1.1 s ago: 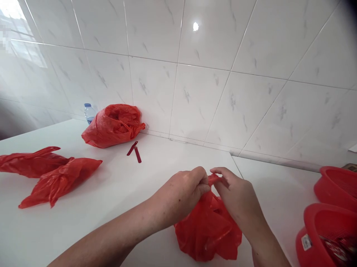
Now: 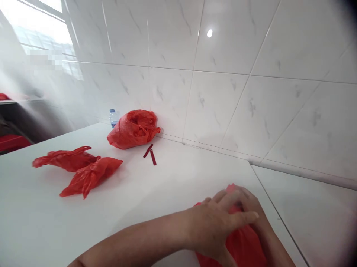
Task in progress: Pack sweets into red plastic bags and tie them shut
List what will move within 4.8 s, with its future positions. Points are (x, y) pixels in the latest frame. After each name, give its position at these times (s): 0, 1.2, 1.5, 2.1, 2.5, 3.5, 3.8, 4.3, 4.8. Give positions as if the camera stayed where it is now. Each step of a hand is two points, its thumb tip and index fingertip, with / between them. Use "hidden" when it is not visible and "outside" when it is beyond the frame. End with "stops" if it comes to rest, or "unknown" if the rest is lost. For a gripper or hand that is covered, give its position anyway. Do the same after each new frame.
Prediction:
red plastic bag: (237, 241) (111, 174) stops
large red bag of spare bags: (134, 129) (134, 129) (138, 126) (138, 128) (144, 129) (153, 139) (151, 138) (144, 135) (144, 135)
red plastic bag: hidden hidden hidden hidden hidden (172, 156) (186, 164) (220, 177) (223, 190)
left hand: outside/(258, 216) (150, 122)/(149, 118) (149, 123)/(146, 116) (142, 120)/(145, 116) (144, 116)/(147, 113) (159, 147)/(165, 143) (153, 148)/(160, 134) (201, 184)/(205, 162) (189, 162)/(190, 166)
right hand: (233, 187)/(231, 191) (229, 190)/(227, 190) (230, 188)/(228, 188) (230, 189)/(228, 188) (230, 188)/(228, 189) (174, 153)/(175, 152) (197, 170)/(196, 169) (225, 191)/(223, 183) (271, 214)/(269, 218)

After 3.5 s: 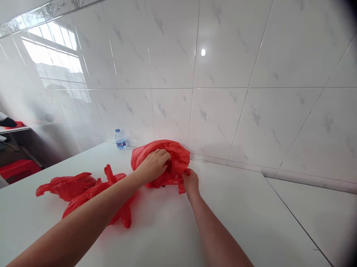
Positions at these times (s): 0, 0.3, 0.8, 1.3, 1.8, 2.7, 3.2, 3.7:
large red bag of spare bags: (160, 162) (157, 157) (150, 154) stops
red plastic bag: (180, 175) (196, 182) (236, 198) (243, 216) (233, 235) outside (214, 249) outside
left hand: (166, 167)/(172, 161) (159, 166)/(166, 151) (216, 209)/(217, 181) (200, 182)/(200, 186) (232, 244)/(227, 231) (214, 233)/(223, 245) outside outside
right hand: (182, 171)/(183, 170) (208, 189)/(207, 188) (244, 216)/(240, 205) (309, 250)/(307, 254) outside unknown

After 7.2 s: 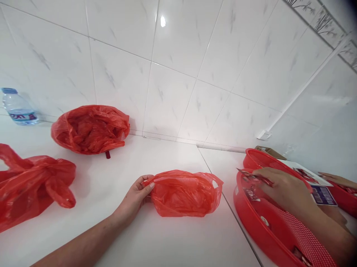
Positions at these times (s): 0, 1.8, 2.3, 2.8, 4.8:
red plastic bag: (183, 194) (180, 189) (180, 189) (181, 188) (185, 184)
handful of red wrapped sweets: (255, 179) (177, 189) stops
right hand: (256, 180)/(251, 178) (252, 207)/(249, 183) unknown

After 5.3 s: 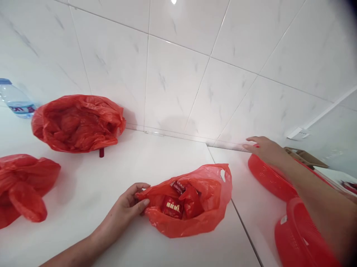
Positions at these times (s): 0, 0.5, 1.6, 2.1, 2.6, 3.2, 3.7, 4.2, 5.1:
red plastic bag: (187, 202) (184, 214) (171, 195) (160, 186) (155, 214) (159, 213) (162, 214) (162, 215) (176, 204)
handful of red wrapped sweets: (180, 202) (184, 197) (165, 193) hidden hidden hidden hidden hidden hidden
left hand: (150, 199)/(152, 191) (151, 180)/(148, 172) (136, 211)/(135, 166) (138, 169)/(149, 172) (152, 184)/(153, 186) (152, 193)/(158, 189) (153, 185)/(149, 192) (154, 198)/(153, 203) (174, 255)/(184, 226)
right hand: (245, 145)/(247, 141) (216, 188)/(224, 190) (187, 208)/(212, 163) (196, 161)/(194, 165) (147, 197)/(149, 177) (160, 184)/(159, 185) (161, 189)/(165, 188) (169, 185)/(161, 177) (188, 171)/(188, 172)

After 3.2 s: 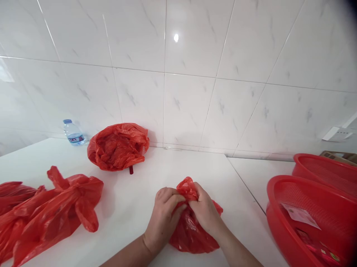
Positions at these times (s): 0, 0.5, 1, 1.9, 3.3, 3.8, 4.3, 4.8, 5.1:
red plastic bag: (192, 224) (195, 225) (195, 228) (206, 217) (92, 207) (80, 219) stops
crumpled bunch of red bags: hidden hidden hidden hidden hidden hidden (137, 157) (180, 192) (184, 194)
left hand: (182, 205)/(187, 201) (182, 197)/(178, 204) (183, 211)/(183, 215) outside/(218, 239) (113, 206)/(118, 195) (133, 149)/(131, 144) (132, 150)/(136, 150) (185, 189)/(186, 173) (186, 201)/(190, 172)
right hand: (188, 196)/(188, 197) (191, 201)/(193, 200) (196, 197)/(187, 190) (212, 184)/(211, 184) (201, 190)/(198, 192) (202, 190)/(199, 192) (200, 190)/(197, 194) (193, 192)/(194, 176) (205, 182)/(199, 177)

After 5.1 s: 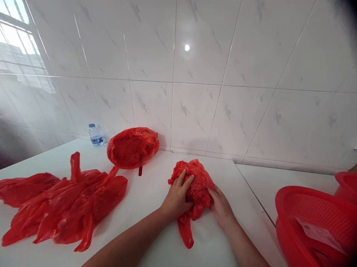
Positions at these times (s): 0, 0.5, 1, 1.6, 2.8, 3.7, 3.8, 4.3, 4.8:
crumpled bunch of red bags: (187, 194) (163, 165) (161, 160) stops
red plastic bag: (203, 185) (227, 175) (221, 191) (203, 199) (212, 191) (207, 205) (207, 208) (200, 216) (205, 200)
left hand: (189, 202)/(194, 175) (160, 172)/(157, 156) (185, 192)/(185, 179) (190, 193)/(191, 197) (175, 180)/(175, 177) (205, 223)/(205, 204) (200, 206)/(201, 204) (182, 179)/(180, 184) (180, 178)/(178, 180)
right hand: (208, 185)/(203, 180) (237, 180)/(231, 184) (229, 190)/(219, 194) (213, 198)/(214, 204) (237, 198)/(240, 198) (234, 188)/(234, 199) (234, 188)/(235, 199) (210, 205)/(211, 208) (247, 200)/(246, 197)

